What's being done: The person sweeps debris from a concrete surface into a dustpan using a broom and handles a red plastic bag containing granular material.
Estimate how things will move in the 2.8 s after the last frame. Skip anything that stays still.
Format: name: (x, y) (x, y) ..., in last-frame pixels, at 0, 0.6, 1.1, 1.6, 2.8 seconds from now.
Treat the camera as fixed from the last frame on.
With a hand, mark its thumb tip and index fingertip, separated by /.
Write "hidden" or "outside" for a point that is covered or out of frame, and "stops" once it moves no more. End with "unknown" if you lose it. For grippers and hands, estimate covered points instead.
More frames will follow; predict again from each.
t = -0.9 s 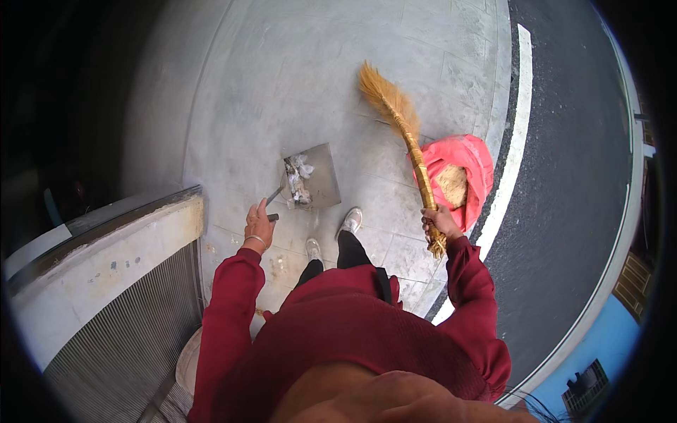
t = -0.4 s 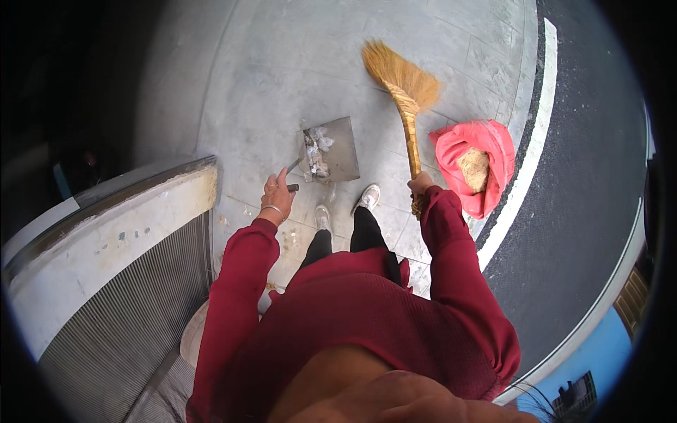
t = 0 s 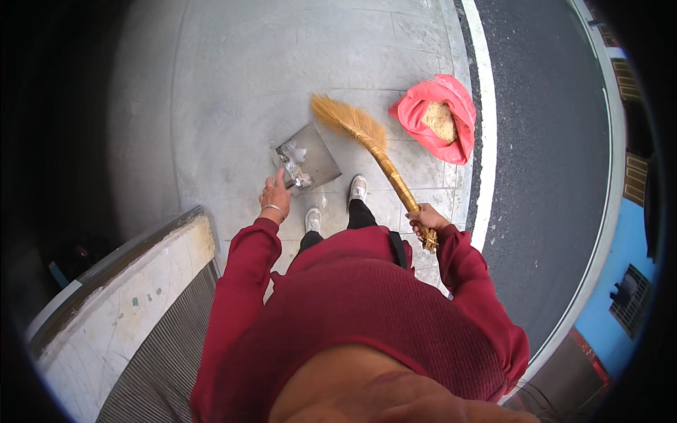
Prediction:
straw broom with gold handle: (377, 153) (365, 197) (382, 202) (368, 213) (337, 228)
long-handled metal dustpan: (307, 159) (303, 174) (304, 177) (301, 182) (274, 199)
left hand: (288, 193)/(280, 170) (293, 184)/(292, 169) (292, 183)/(291, 171) (288, 186)/(283, 177) (268, 205)/(261, 198)
right hand: (407, 216)/(411, 218) (368, 251)/(371, 257) (363, 254)/(364, 257) (377, 281)/(384, 276) (360, 286)/(365, 283)

